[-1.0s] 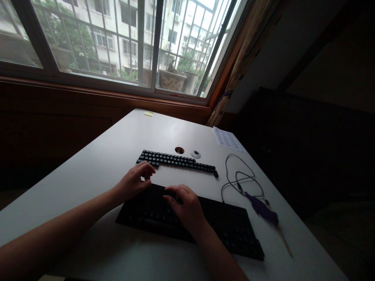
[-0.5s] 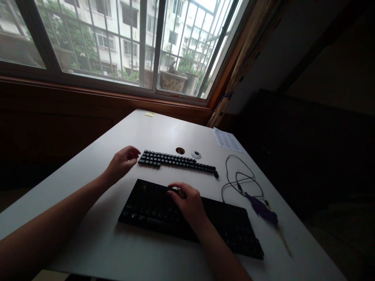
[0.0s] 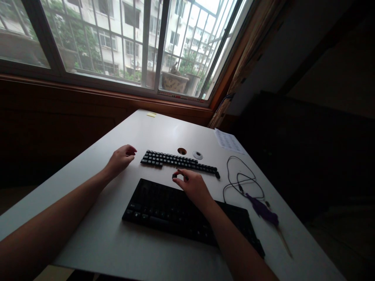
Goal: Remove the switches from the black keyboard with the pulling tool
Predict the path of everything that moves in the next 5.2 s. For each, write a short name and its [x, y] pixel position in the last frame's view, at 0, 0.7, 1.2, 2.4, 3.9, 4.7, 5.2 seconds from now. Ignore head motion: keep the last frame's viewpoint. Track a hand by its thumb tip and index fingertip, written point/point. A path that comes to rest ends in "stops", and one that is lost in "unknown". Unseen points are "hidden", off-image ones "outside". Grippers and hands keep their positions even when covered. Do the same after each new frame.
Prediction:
black-handled wire keycap puller: [183, 178] hidden hidden [177, 164] [173, 170] stops
black keycap: [175, 176] [166, 166] [166, 168] [168, 168] [167, 168] [164, 169] [164, 166]
right hand: [175, 180]/[174, 176] [167, 169]/[166, 166] [172, 166]/[170, 162] [171, 166]/[169, 163] [168, 172]/[167, 169] [171, 174]/[166, 169] [169, 172]/[165, 165]

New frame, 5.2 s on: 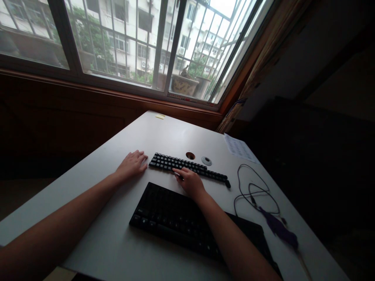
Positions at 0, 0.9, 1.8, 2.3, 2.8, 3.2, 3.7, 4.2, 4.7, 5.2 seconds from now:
black-handled wire keycap puller: [181, 177] [181, 177] [181, 177] [181, 178] [181, 178] [182, 178] [180, 179] [180, 179] [182, 178] [204, 169]
right hand: [177, 177]/[173, 170] [178, 178]/[174, 169] [178, 178]/[174, 168] [178, 178]/[174, 168] [178, 178]/[174, 169] [178, 178]/[174, 169] [178, 179]/[173, 169] [178, 179]/[173, 169] [179, 177]/[175, 165] [199, 167]/[196, 175]

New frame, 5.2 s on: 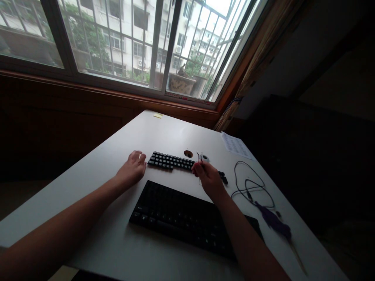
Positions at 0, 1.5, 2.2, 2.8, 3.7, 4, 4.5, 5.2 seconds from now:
black-handled wire keycap puller: [201, 166] [188, 204] [200, 195] [198, 196] stops
black keycap: hidden hidden [186, 204] [182, 197] [179, 194] stops
left hand: [146, 163]/[147, 159] [166, 197]/[167, 198] [172, 203]/[177, 196] [178, 203]/[179, 198] [177, 199]/[176, 195] [176, 198]/[175, 194] [176, 198]/[176, 192] [177, 197]/[180, 191]
right hand: [197, 164]/[193, 172] [179, 204]/[182, 211] [190, 193]/[191, 201] [188, 191]/[185, 200] [189, 191]/[185, 196] [189, 192]/[186, 195] [189, 191]/[186, 195] [189, 191]/[186, 198]

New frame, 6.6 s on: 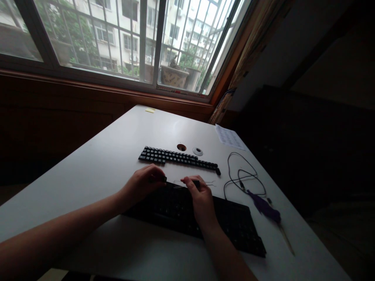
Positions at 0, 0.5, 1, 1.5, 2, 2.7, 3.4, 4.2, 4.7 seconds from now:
black-handled wire keycap puller: [195, 184] [192, 186] [184, 192] [190, 185] [181, 166] [178, 167] [176, 169] stops
black keycap: [165, 180] [165, 184] [168, 187] [173, 181] [172, 166] [169, 164] stops
left hand: [164, 183]/[163, 179] [165, 187]/[163, 182] [166, 190]/[164, 186] [166, 189]/[165, 182] [151, 169]/[152, 170] [138, 154]/[137, 151] [138, 156]/[138, 153] stops
right hand: [188, 178]/[183, 182] [183, 181]/[179, 182] [171, 191]/[169, 187] [177, 185]/[175, 182] [174, 167]/[173, 167] [172, 164]/[171, 162] [175, 171]/[168, 163] stops

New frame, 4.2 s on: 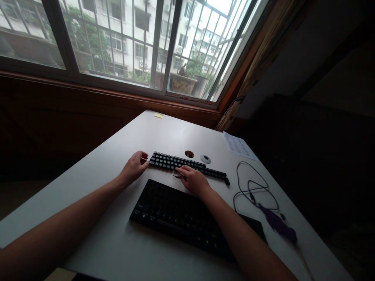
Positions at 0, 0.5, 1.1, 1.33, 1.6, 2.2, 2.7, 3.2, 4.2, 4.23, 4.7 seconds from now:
black-handled wire keycap puller: [183, 176] [183, 176] [183, 176] [183, 176] [183, 176] [204, 174] [197, 202] [191, 208] [204, 203] [204, 203] [201, 204]
left hand: [148, 162]/[148, 158] [149, 162]/[149, 159] [150, 163]/[149, 159] [150, 164]/[149, 160] [150, 164]/[149, 159] [147, 163]/[150, 159] [157, 176]/[163, 178] [161, 183]/[166, 186] [171, 194]/[176, 194] [173, 197]/[178, 195] [182, 206]/[182, 199]
right hand: [181, 177]/[175, 169] [181, 177]/[175, 169] [182, 177]/[176, 168] [182, 176]/[176, 169] [182, 177]/[176, 169] [199, 174]/[193, 176] [191, 198]/[190, 205] [181, 210]/[185, 215] [191, 200]/[192, 207] [191, 200]/[191, 206] [187, 201]/[186, 205]

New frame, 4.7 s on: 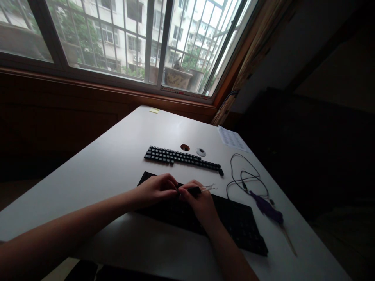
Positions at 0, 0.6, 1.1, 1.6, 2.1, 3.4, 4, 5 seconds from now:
black-handled wire keycap puller: [195, 191] [195, 193] [193, 194] [195, 193] [204, 189] [190, 200] [195, 193] [185, 165]
black keycap: [178, 192] [175, 195] [174, 194] [175, 193] [169, 180] [174, 191] [183, 188] [178, 165]
left hand: [177, 194]/[177, 188] [175, 192]/[177, 184] [174, 195]/[177, 180] [175, 199]/[178, 184] [171, 183]/[171, 173] [172, 191]/[174, 180] [169, 176]/[170, 174] [139, 155]/[139, 156]
right hand: [182, 190]/[181, 193] [180, 193]/[179, 193] [178, 196]/[177, 194] [181, 194]/[181, 194] [192, 185]/[190, 188] [178, 198]/[176, 191] [184, 192]/[182, 186] [181, 168]/[180, 166]

